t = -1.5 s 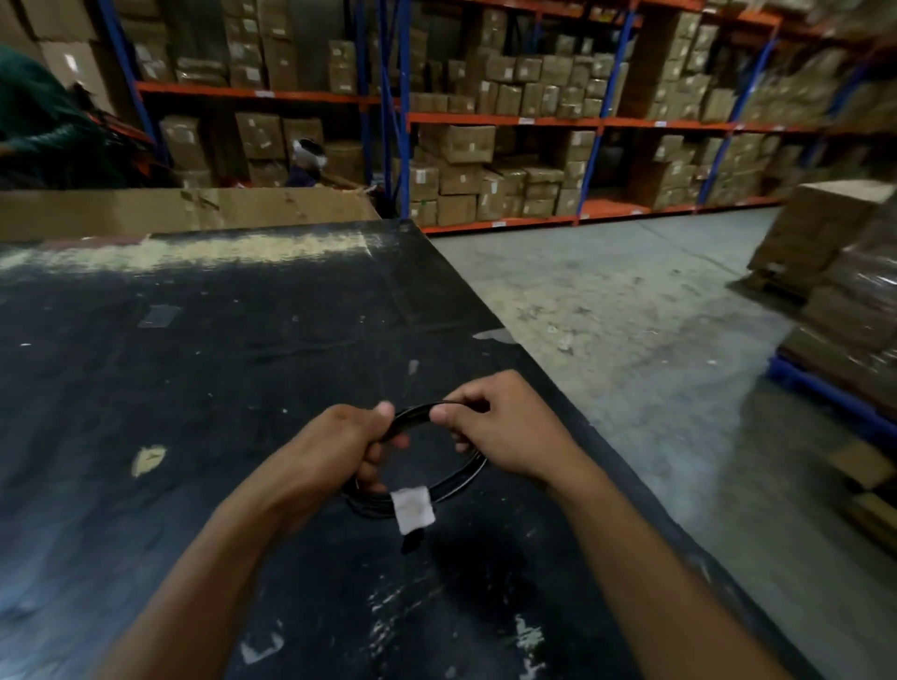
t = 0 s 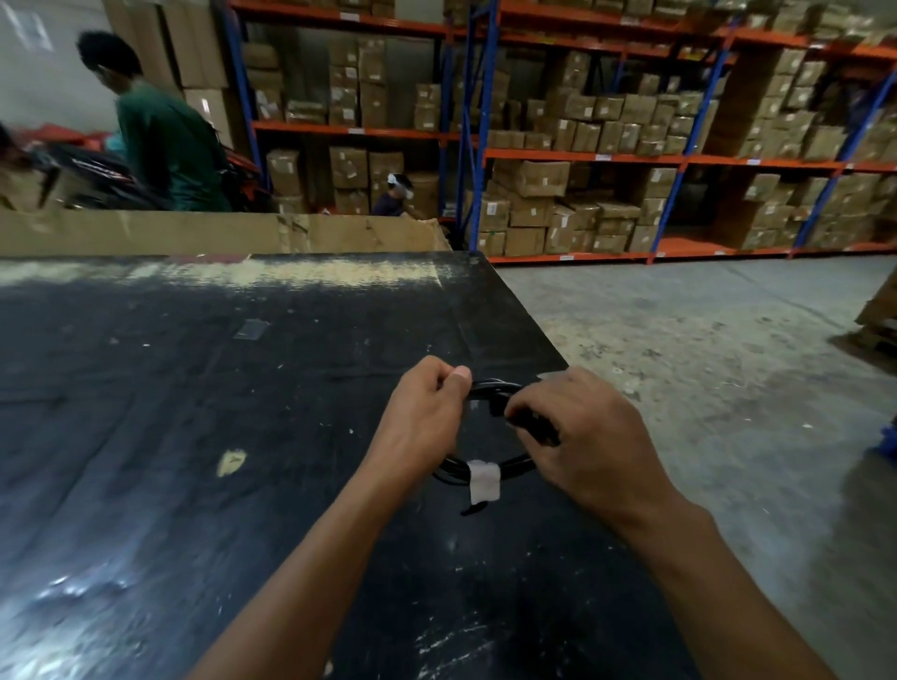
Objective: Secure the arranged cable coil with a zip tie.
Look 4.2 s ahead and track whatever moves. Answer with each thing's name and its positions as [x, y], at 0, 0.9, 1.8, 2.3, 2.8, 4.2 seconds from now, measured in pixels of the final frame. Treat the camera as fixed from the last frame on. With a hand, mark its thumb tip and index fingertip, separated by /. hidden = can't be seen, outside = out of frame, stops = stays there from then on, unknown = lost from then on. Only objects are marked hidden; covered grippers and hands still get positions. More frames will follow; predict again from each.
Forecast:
black cable coil with white tag: [485, 435] [476, 440] [470, 442] [484, 427] [488, 429] [352, 375]
left hand: [463, 360]/[460, 389] [465, 375]/[485, 393] [477, 397]/[486, 397] [467, 368]/[466, 385] [458, 364]/[459, 392] [306, 382]/[318, 373]
right hand: [520, 427]/[515, 415] [506, 405]/[502, 390] [500, 406]/[498, 400] [506, 386]/[505, 367] [501, 358]/[492, 368] [399, 377]/[394, 382]

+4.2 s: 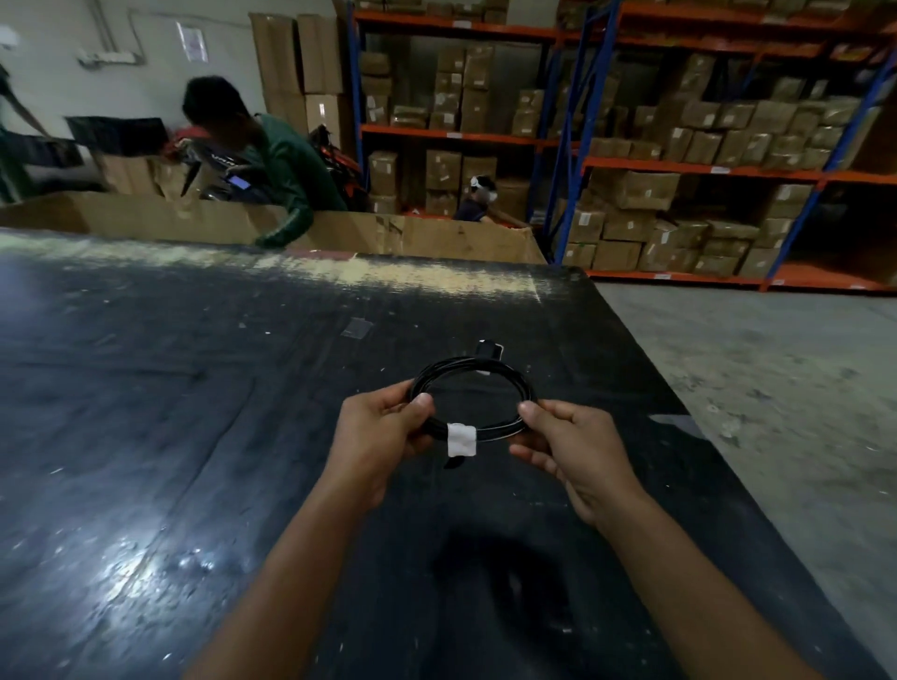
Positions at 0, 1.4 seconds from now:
black cable coil with white tag: [471, 400] [441, 407]
left hand: [425, 399]/[437, 392] [395, 403]/[387, 408]
right hand: [519, 408]/[514, 413] [476, 400]/[477, 408]

